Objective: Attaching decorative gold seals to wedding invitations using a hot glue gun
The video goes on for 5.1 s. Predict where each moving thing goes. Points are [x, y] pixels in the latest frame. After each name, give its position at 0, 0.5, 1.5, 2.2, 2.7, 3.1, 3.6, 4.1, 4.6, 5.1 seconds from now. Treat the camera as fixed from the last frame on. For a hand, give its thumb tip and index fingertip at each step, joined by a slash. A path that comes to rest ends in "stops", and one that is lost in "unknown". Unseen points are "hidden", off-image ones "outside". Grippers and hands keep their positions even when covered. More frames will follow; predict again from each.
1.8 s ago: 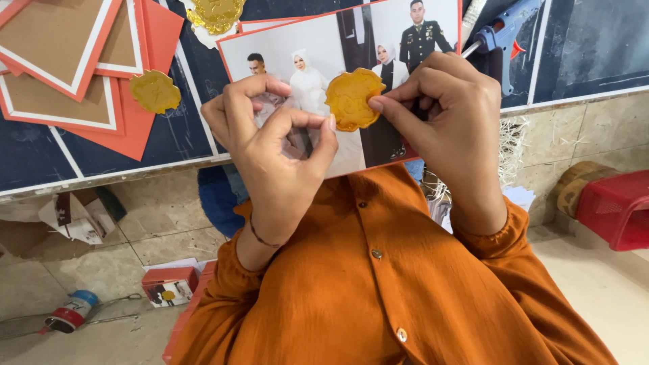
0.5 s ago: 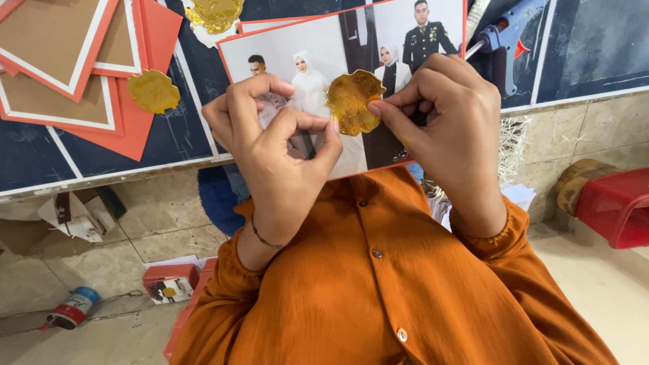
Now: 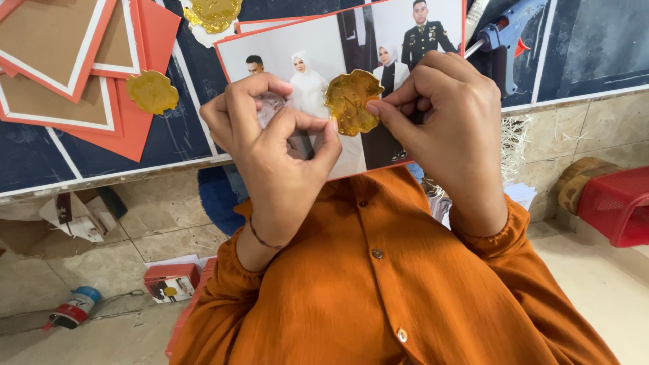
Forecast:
gold foil seal: [354, 101] [352, 101] hidden [436, 25] hidden hidden hidden hidden hidden hidden
red-edged wedding photo invitation: [348, 95] [348, 95] [348, 95] [429, 30] hidden hidden hidden hidden hidden hidden
gold foil seal: hidden hidden outside outside outside [312, 52] [393, 72] [361, 76] [381, 90] [377, 102]
blue hot glue gun: [509, 27] [509, 27] [509, 27] [509, 27] [509, 27] [509, 27] [509, 27] [509, 27] [633, 102] [493, 172]
left hand: [322, 115]/[318, 135] [331, 121]/[293, 127] [454, 100]/outside outside outside [289, 72]/[266, 48] [394, 138]/[379, 92] [343, 95]/[324, 98] [361, 106]/[345, 112] [362, 117]/[340, 125]
right hand: [369, 98]/[395, 114] [372, 89]/[366, 90] [487, 81]/[486, 70] outside/[536, 14] unknown

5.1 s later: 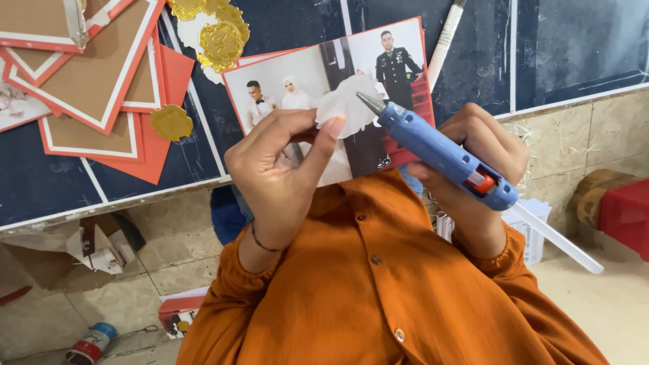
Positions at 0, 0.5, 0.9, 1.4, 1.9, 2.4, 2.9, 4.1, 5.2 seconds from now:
gold foil seal: [347, 106] [339, 101] [320, 90] [337, 104] [319, 96] [319, 91] [323, 86] [342, 107] [338, 115]
blue hot glue gun: [442, 152] [435, 151] [428, 159] [443, 149] [429, 150] [532, 27] [472, 44] stops
left hand: [335, 119]/[320, 128] [325, 119]/[311, 128] [308, 112]/[298, 116] [322, 120]/[309, 130] [306, 115]/[295, 123] [307, 112]/[295, 111] [306, 109]/[305, 107] [311, 120]/[308, 123] [312, 124]/[308, 138]
right hand: [406, 173]/[439, 155] [402, 167]/[444, 162] [390, 170]/[442, 167] [402, 164]/[447, 158] [390, 159]/[447, 165] [508, 51]/[535, 44] [461, 53]/[483, 39] [364, 109]/[372, 110] [354, 114]/[374, 126]

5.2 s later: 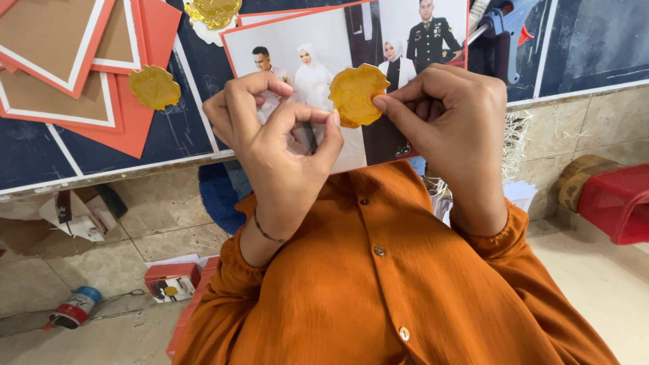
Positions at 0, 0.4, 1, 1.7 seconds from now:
right hand: [374, 94]/[397, 110] [373, 94]/[397, 110] [374, 95]/[398, 113] [377, 89]/[368, 78]

